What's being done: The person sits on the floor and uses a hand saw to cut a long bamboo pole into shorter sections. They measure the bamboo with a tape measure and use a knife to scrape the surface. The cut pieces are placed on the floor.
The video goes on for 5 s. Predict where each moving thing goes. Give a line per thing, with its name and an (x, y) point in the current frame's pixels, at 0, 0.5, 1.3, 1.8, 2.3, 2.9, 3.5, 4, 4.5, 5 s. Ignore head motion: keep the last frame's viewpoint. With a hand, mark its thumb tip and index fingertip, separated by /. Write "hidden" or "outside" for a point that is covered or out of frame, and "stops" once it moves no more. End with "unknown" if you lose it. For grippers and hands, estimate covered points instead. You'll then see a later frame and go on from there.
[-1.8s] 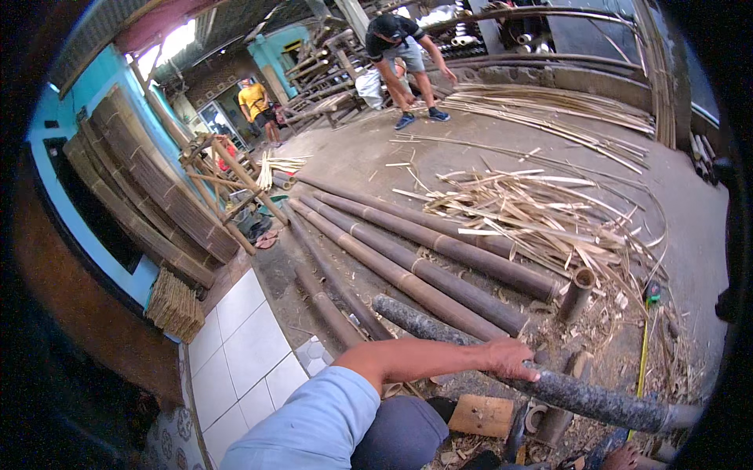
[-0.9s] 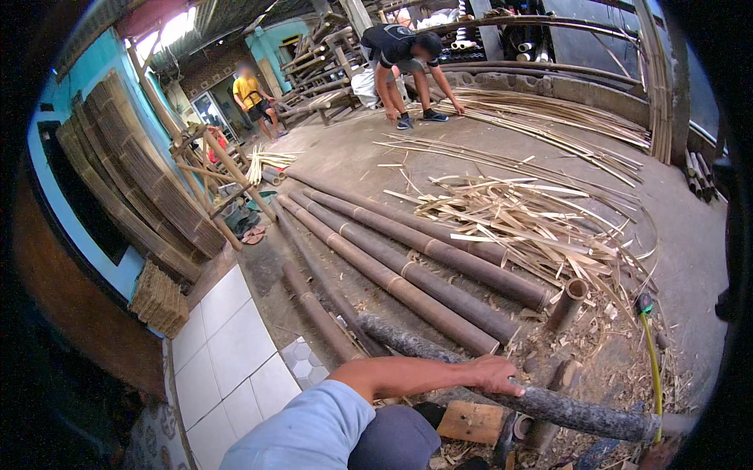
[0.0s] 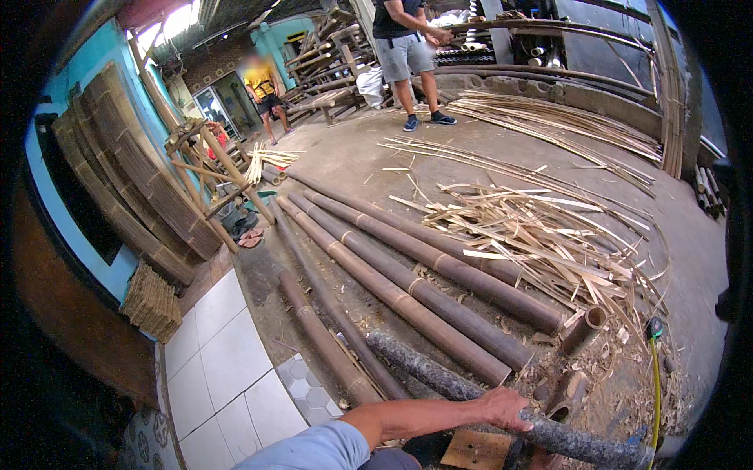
long mottled grey bamboo pole: (506, 415) (500, 415) (502, 420) (502, 419) (504, 423) (503, 425) (503, 426) (501, 424) (533, 420) (569, 405)
short notched brown bamboo support: (560, 408) (560, 408) (560, 408) (560, 408) (560, 408) (560, 408) (560, 408) (560, 408) (575, 408) (569, 410)
left hand: (528, 428)/(516, 409) (520, 429)/(509, 410) (519, 433)/(509, 415) (521, 433)/(510, 412) (520, 437)/(511, 417) (518, 437)/(512, 419) (518, 439)/(513, 420) (520, 437)/(511, 418) (532, 422)/(518, 403) (569, 405)/(551, 392)
right hand: (537, 429)/(548, 420) (530, 422)/(542, 414) (531, 427)/(545, 420) (534, 432)/(549, 424) (530, 432)/(547, 425) (530, 434)/(548, 428) (530, 438)/(549, 432) (533, 449)/(553, 444) (524, 442)/(543, 434) (516, 441)/(545, 438)

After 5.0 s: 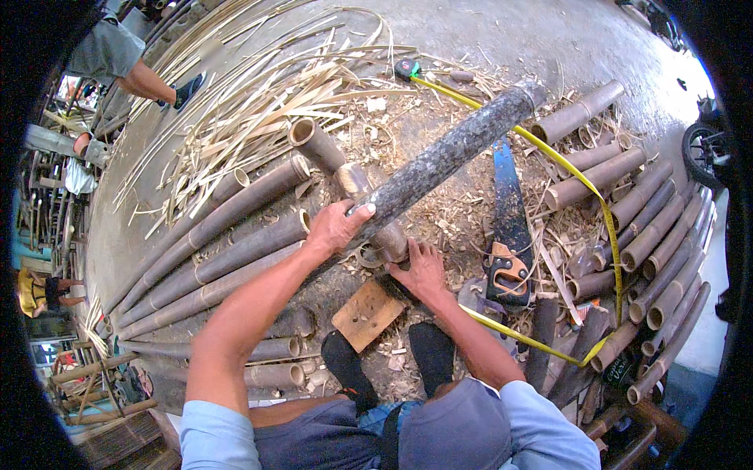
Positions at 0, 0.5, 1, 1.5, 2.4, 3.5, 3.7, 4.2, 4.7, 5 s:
long mottled grey bamboo pole: (382, 206) (414, 223) (382, 229) (385, 243) (387, 240) (400, 232) stops
hand saw with orange and black handle: (508, 223) (508, 223) (519, 229) (609, 223) (579, 235) (447, 273) (451, 283) (423, 238) (417, 224) (443, 279)
short notched brown bamboo support: (374, 215) (389, 256) stops
left hand: (373, 210)/(357, 214) (408, 230)/(383, 229) (397, 228)/(382, 220) (415, 229)/(390, 232) (427, 225)/(400, 222) (414, 228)/(393, 221) (413, 229)/(394, 220) (415, 232)/(395, 222) (418, 250)/(396, 221) (417, 251)/(397, 224)
right hand: (391, 271)/(414, 240) (463, 297)/(483, 274) (517, 295)/(528, 262) (617, 285)/(632, 272) (571, 293)/(571, 270) (484, 358)/(497, 322) (476, 355)/(488, 318) (459, 316)/(467, 281) (451, 296)/(457, 266) (465, 344)/(478, 307)

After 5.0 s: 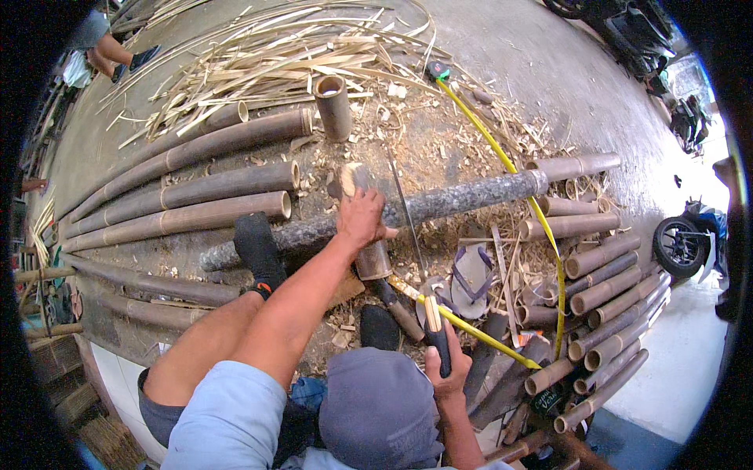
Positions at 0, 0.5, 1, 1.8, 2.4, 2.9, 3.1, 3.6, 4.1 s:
hand saw with orange and black handle: (420, 264) (406, 215) (407, 219) (423, 279) (401, 203) (401, 205) (422, 301) (424, 313) (421, 309)
right hand: (426, 331)/(445, 300) (415, 277)/(429, 250) (421, 294)/(433, 268) (433, 347)/(446, 318) (416, 280)/(427, 255) (412, 278)/(424, 253) (428, 362)/(447, 334) (430, 371)/(448, 342) (420, 371)/(442, 341)

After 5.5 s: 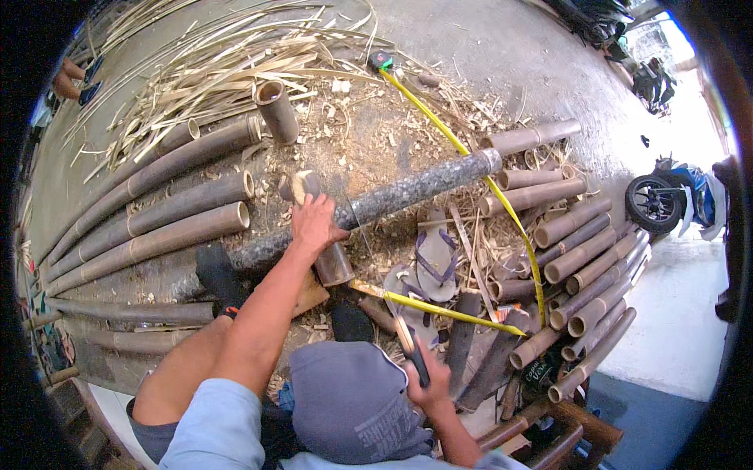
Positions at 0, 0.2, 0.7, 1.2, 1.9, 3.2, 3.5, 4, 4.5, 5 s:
long mottled grey bamboo pole: (339, 219) (338, 218) (338, 218) (337, 215) (339, 216) (338, 216) (336, 219) (339, 218) (273, 243) (267, 249)
hand saw with orange and black handle: (382, 288) (364, 236) (358, 227) (356, 219) (377, 273) (354, 213) (376, 270) (375, 268) (433, 251) (571, 290)
left hand: (342, 234)/(330, 208) (343, 235)/(331, 211) (342, 234)/(329, 209) (342, 236)/(328, 208) (344, 234)/(329, 209) (343, 235)/(329, 207) (342, 237)/(329, 212) (342, 237)/(329, 209) (342, 237)/(328, 200) (281, 231)/(283, 194)
right hand: (401, 352)/(413, 323) (381, 303)/(392, 275) (377, 292)/(387, 266) (372, 281)/(383, 256) (390, 328)/(400, 299) (369, 276)/(379, 251) (385, 327)/(396, 299) (387, 329)/(399, 300) (461, 346)/(467, 318) (556, 307)/(570, 300)

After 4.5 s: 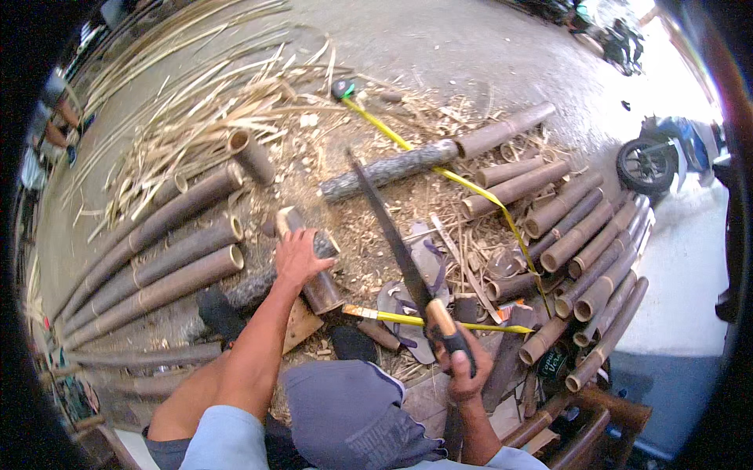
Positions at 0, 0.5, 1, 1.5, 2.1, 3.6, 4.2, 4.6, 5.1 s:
long mottled grey bamboo pole: (268, 280) (261, 285) (276, 278) (239, 258) (239, 258) (232, 301) (232, 346) (220, 379) (223, 367)
short mottled grey bamboo section: (391, 170) (391, 170) (391, 170) (394, 174) (309, 143) (316, 142) stops
hand saw with orange and black handle: (407, 264) (567, 276) (562, 206) (558, 210) (554, 220) stops
knife with dark wooden handle: (371, 328) (371, 328) (371, 328) (371, 328) (371, 328) (371, 328) (355, 306) (310, 306) (290, 333)
left hand: (332, 265)/(313, 231) (270, 268)/(268, 232) (313, 241)/(302, 207) (362, 213)/(349, 179) (330, 181)/(317, 185) (253, 319)/(264, 329) (260, 348)/(258, 336) (262, 390)/(252, 361) (269, 393)/(256, 364)
right hand: (454, 353)/(459, 324) (556, 296)/(570, 285) (543, 227)/(557, 214) (532, 244)/(547, 231) (465, 250)/(480, 231) (395, 293)/(404, 277) (375, 340)/(382, 325) (337, 344)/(353, 333) (308, 338)/(329, 328)

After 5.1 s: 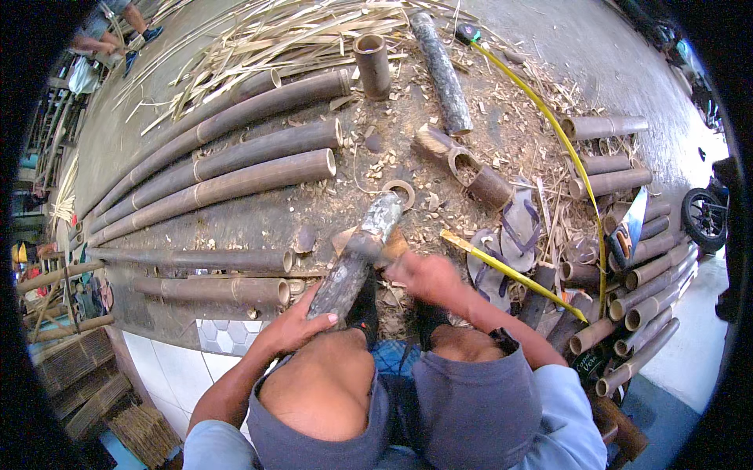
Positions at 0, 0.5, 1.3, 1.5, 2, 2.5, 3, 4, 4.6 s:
long mottled grey bamboo pole: (351, 268) (358, 268) (363, 265) (358, 265) (348, 268) (349, 267) (333, 274) (331, 269) (338, 266)
knife with dark wooden handle: (379, 254) (396, 242) (390, 236) (392, 215) (383, 220) (363, 250) (347, 275) (337, 280) (369, 239)
left hand: (335, 316)/(323, 282) (329, 315)/(324, 287) (345, 309)/(331, 284) (344, 307)/(335, 287) (339, 299)/(336, 294) (331, 294)/(334, 294) (341, 297)/(338, 291) (333, 292)/(341, 296) unknown
right hand: (395, 264)/(417, 259) (403, 253)/(423, 254) (390, 263)/(410, 258) (389, 261)/(411, 258) (387, 259)/(407, 258) (376, 278)/(396, 270) (383, 265)/(407, 260) (384, 266)/(408, 260) (377, 258)/(401, 254)

